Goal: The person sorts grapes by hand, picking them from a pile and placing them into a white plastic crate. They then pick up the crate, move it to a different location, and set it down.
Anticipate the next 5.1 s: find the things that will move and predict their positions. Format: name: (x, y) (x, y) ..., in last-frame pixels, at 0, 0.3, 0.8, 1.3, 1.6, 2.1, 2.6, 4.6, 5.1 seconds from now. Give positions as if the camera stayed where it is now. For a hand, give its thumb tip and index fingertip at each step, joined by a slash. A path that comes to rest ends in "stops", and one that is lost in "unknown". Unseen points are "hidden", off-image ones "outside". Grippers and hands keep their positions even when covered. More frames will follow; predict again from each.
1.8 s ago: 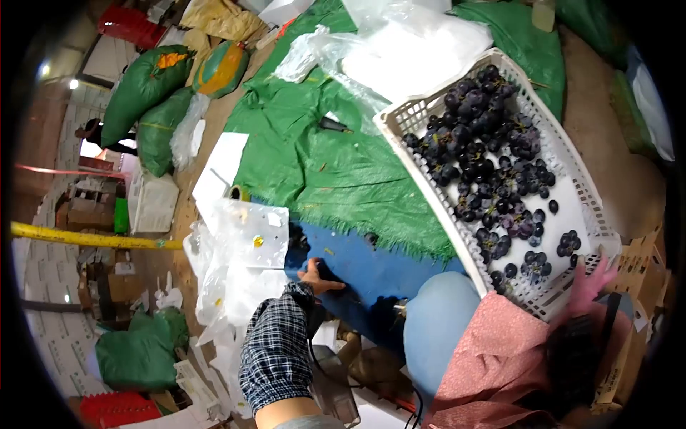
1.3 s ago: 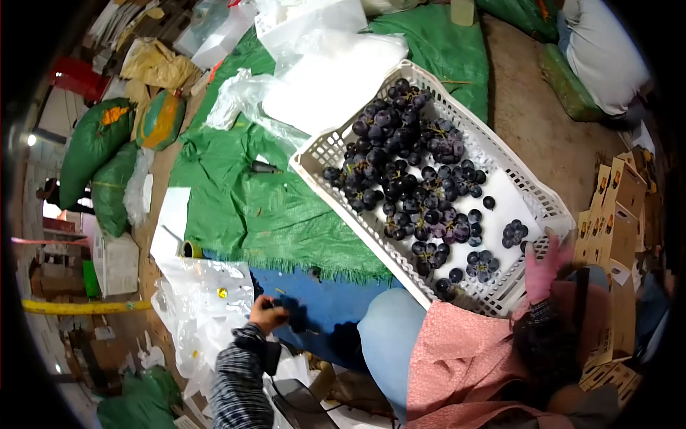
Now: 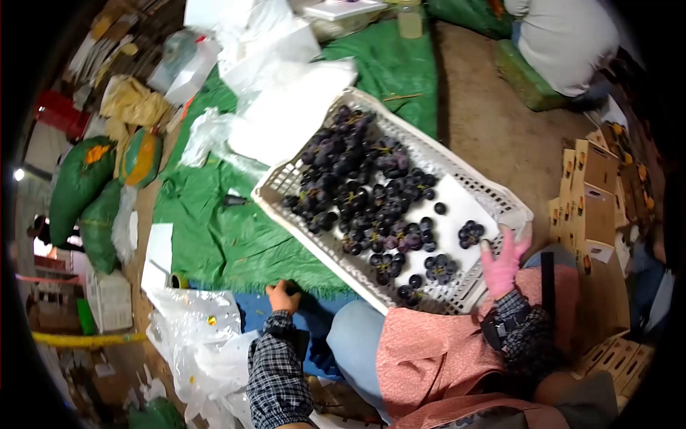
dark grape cluster: hidden hidden hidden outside outside outside outside hidden (306, 339)
loose dark grape: (290, 287) (285, 248) hidden hidden hidden hidden hidden hidden hidden
left hand: (297, 292)/(289, 281) (297, 243)/(289, 238) (331, 356)/(283, 346) outside/(400, 428) unknown
right hand: (486, 242)/(503, 222) (487, 242)/(505, 223) (471, 240)/(477, 211) (477, 365)/(447, 350) unknown

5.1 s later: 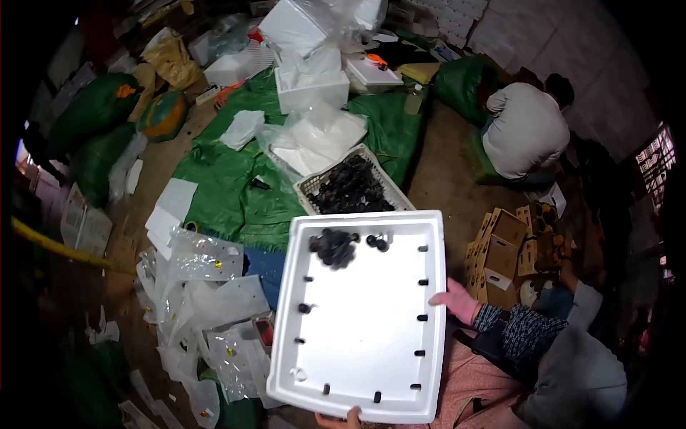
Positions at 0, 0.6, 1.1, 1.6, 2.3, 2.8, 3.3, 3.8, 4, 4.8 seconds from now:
white foam tray: (361, 314) (410, 238) (413, 222) (390, 217) (239, 383) outside stops
dark grape cluster: (336, 248) (389, 186) hidden hidden hidden hidden hidden hidden hidden hidden
small dark grape cluster: hidden hidden hidden hidden hidden hidden (269, 387) (269, 387) (271, 391) (234, 417)
dark grape cluster: hidden hidden hidden hidden hidden hidden hidden hidden (252, 378) (254, 398)
left hand: (354, 410)/(320, 406) (385, 289)/(367, 292) (389, 272)/(396, 276) (399, 298)/(350, 313) outside outside (269, 411)/(262, 407) (263, 394)/(261, 394) (263, 396)/(262, 397) (221, 416)/(225, 410)
right hand: (431, 298)/(429, 284) (446, 177)/(452, 183) (438, 151)/(448, 157) (473, 168)/(454, 175) (298, 415)/(285, 376) (278, 421)/(263, 414) (219, 379)/(209, 381) (257, 380)/(253, 378) (258, 377)/(257, 376) (253, 393)/(248, 390)

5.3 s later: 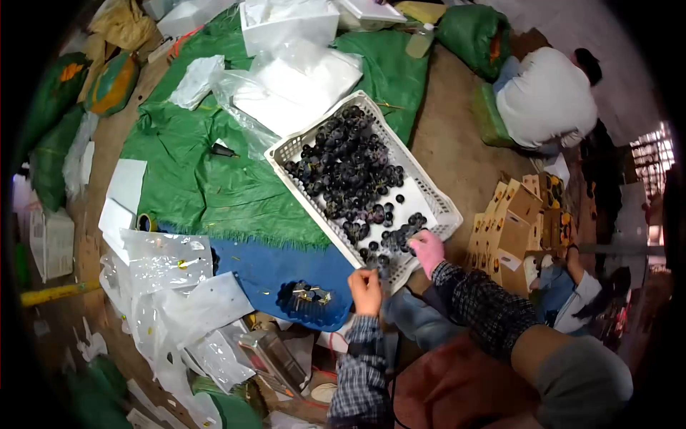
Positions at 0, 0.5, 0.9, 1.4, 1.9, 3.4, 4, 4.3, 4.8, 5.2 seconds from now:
clear plastic grape bag with gold sticker: (168, 260) (168, 260) (168, 260) (168, 275) (198, 364) hidden hidden hidden hidden hidden
bunch of purple grapes: hidden hidden hidden hidden (208, 250) (202, 250) (200, 249) (198, 269) (345, 193) hidden
left hand: (373, 270)/(369, 271) (357, 273)/(348, 261) (192, 332)/(184, 323) (180, 293)/(177, 294) (202, 384)/(194, 383) (203, 252)/(188, 237) (201, 246)/(189, 238) (194, 263)/(184, 258) (351, 205)/(338, 185) (236, 224)/(232, 219)
right hand: (409, 240)/(411, 236) (413, 226)/(410, 216) (366, 280)/(365, 274) (367, 324)/(368, 320) (372, 320)/(372, 320) (320, 225)/(322, 209) (321, 225)/(322, 210) (321, 226)/(325, 211) (333, 227)/(331, 211) (320, 229)/(324, 213)

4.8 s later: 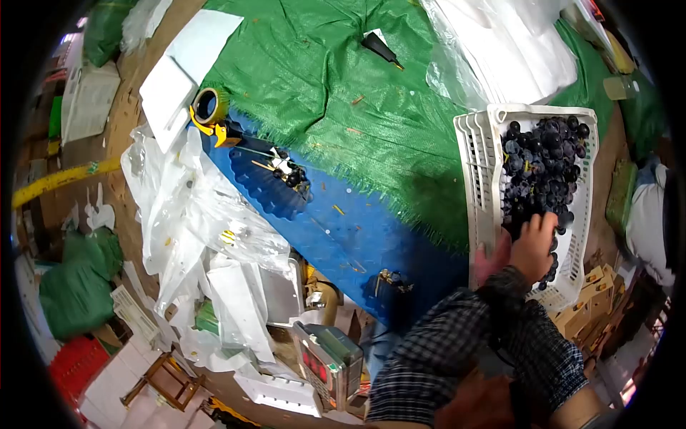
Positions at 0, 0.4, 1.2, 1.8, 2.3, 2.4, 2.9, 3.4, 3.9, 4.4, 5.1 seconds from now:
white plastic crate: (528, 202) (528, 202) (528, 202) (528, 202) (528, 202) (528, 202) (528, 202) (528, 202) (507, 210) (518, 213) (538, 278)
small bunch of black grapes: (297, 179) (297, 179) (294, 174) (284, 178) (303, 281) (339, 292) (546, 320) (534, 306) hidden hidden hidden
left hand: (543, 251)/(548, 220) (394, 188)/(388, 175) (299, 168)/(286, 153) (275, 178)/(269, 172) (271, 274)/(279, 257) (306, 288)/(311, 274) (533, 321)/(537, 293) (538, 295)/(532, 284) (509, 257)/(478, 238) (502, 237)/(492, 227) (517, 350)/(512, 343)
right hand: (490, 244)/(500, 224) (480, 242)/(495, 224) (482, 238)/(497, 223) (481, 237)/(497, 224) (483, 242)/(499, 225) (482, 244)/(499, 225) (584, 297)/(568, 272) (551, 298)/(548, 290) (562, 293)/(566, 288) (549, 297)/(543, 292) (611, 314)/(611, 301)

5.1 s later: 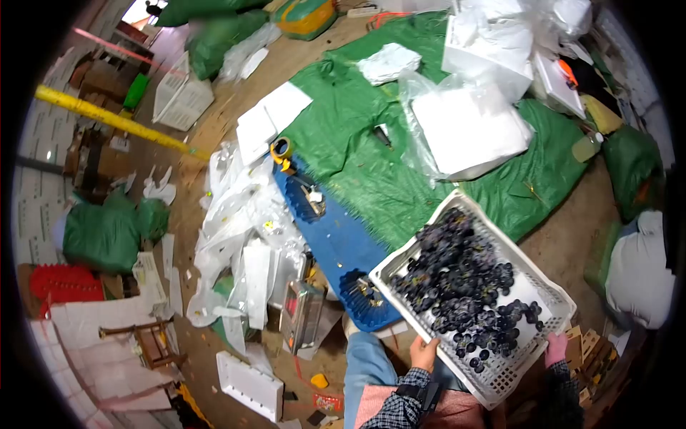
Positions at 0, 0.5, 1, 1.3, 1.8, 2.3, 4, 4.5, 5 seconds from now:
white plastic crate: (472, 295) (462, 308) (474, 304) (479, 306) (501, 355) (429, 422) (231, 403) (239, 399) (253, 382)
left hand: (437, 336)/(434, 331) (429, 347)/(423, 352) (416, 226)/(417, 241) (417, 235)/(410, 246) (342, 394)/(350, 384) outside outside outside unknown
right hand: (550, 331)/(551, 321) (534, 338)/(537, 335) (533, 340)/(535, 334) (536, 341)/(539, 334) (636, 323)/(642, 309) unknown

